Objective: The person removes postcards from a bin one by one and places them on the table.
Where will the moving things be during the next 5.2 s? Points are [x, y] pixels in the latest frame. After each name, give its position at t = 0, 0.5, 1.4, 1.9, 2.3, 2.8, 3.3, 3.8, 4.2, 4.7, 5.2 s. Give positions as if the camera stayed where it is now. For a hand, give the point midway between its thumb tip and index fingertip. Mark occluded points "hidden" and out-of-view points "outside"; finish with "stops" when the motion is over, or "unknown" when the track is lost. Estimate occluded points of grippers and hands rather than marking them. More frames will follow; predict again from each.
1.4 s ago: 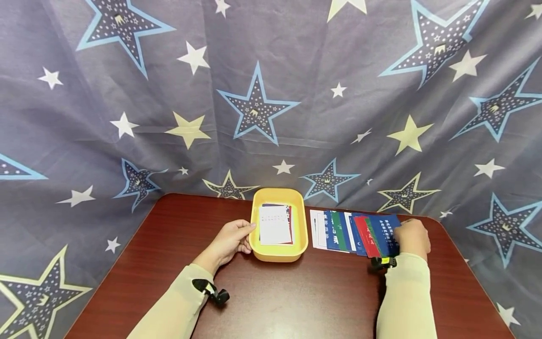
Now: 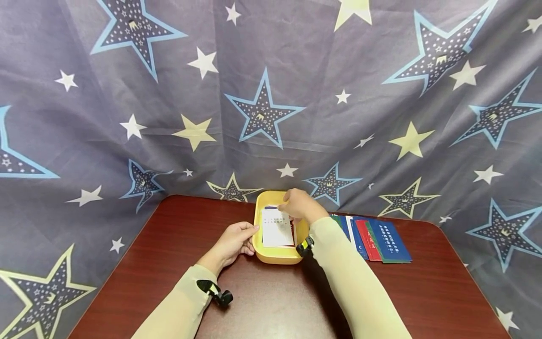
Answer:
white postcard with faint gray text: [277, 228] [276, 229] [308, 204] [353, 215] [384, 220] [398, 235] [391, 237] stops
right hand: [275, 204] [271, 221] [308, 193] [353, 205] [383, 210] [400, 230] [395, 232] [335, 206] [290, 201] [271, 213] [275, 215]

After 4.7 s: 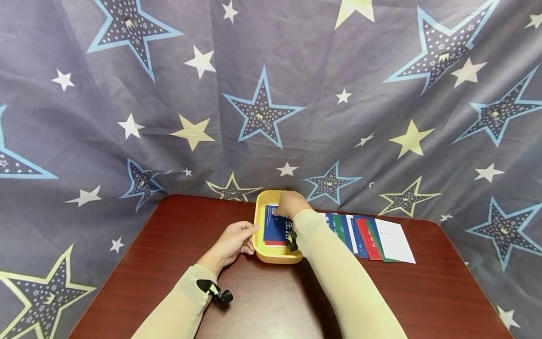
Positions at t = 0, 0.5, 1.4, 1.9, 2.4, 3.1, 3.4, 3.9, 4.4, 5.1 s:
blue postcard with large white characters: [279, 224] [279, 227] [327, 209] [386, 227] [393, 240] [385, 242] stops
blue postcard with small white characters: hidden hidden [286, 225] [286, 225] [286, 225] [286, 225] [286, 225] [284, 226] [281, 228] [322, 205]
right hand: [271, 212] [275, 214] [326, 195] [384, 215] [392, 238] unknown

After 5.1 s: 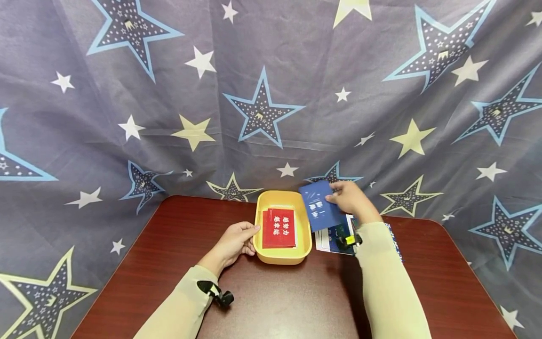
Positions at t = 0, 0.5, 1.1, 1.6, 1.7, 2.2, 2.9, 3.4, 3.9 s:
blue postcard with small white characters: [322, 205] [376, 215] [394, 238] [387, 239] stops
red postcard with white characters: [281, 227] [281, 227] [281, 227] [281, 227] [281, 227] [281, 227] [280, 228] [288, 217] [332, 213]
right hand: [320, 191] [373, 203] [392, 229] [370, 216] [356, 211] [288, 203] [275, 221] [287, 206] [331, 201]

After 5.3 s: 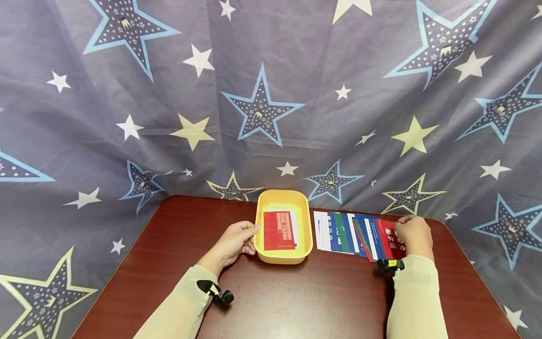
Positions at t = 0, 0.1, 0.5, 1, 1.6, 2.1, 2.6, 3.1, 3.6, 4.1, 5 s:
red postcard with gold text: [279, 231] [279, 231] [279, 231] [279, 231] [280, 229] [282, 217] [319, 207] [371, 211] [402, 231] [401, 238] [398, 241]
right hand: [388, 223] [377, 216] [316, 202] [273, 211] [275, 221] [280, 209] [318, 199] [369, 198] [402, 220] [392, 220] [278, 200]

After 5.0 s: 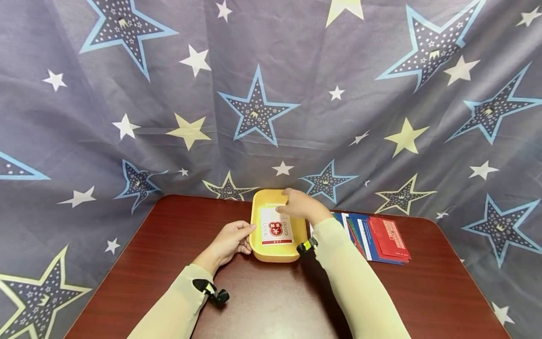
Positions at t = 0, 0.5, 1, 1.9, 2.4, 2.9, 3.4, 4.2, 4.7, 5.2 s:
white postcard with red emblem: [276, 226] [275, 227] [275, 228] [271, 230] [285, 210] [341, 207] [397, 229] [393, 242] stops
right hand: [274, 199] [268, 216] [268, 220] [267, 216] [283, 198] [340, 198] [398, 218] [373, 211] [303, 200] [266, 213]

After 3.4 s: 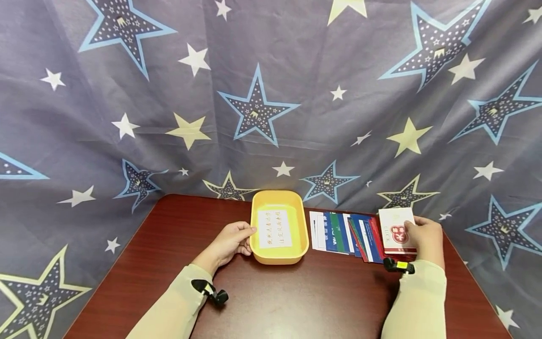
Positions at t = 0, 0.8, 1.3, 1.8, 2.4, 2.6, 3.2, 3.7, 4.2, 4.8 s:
white postcard with red emblem: [399, 231] [395, 244] [395, 244] [395, 244] [395, 244] [395, 244] [395, 244] [395, 244] [395, 244] hidden
white postcard with orange characters: [274, 228] [274, 228] [274, 228] [274, 228] [271, 230] [271, 231] [278, 223] [315, 214] [370, 220] [398, 237]
right hand: [400, 219] [374, 211] [304, 200] [267, 213] [264, 221] [266, 215] [274, 204] [313, 201] [371, 204] [403, 225]

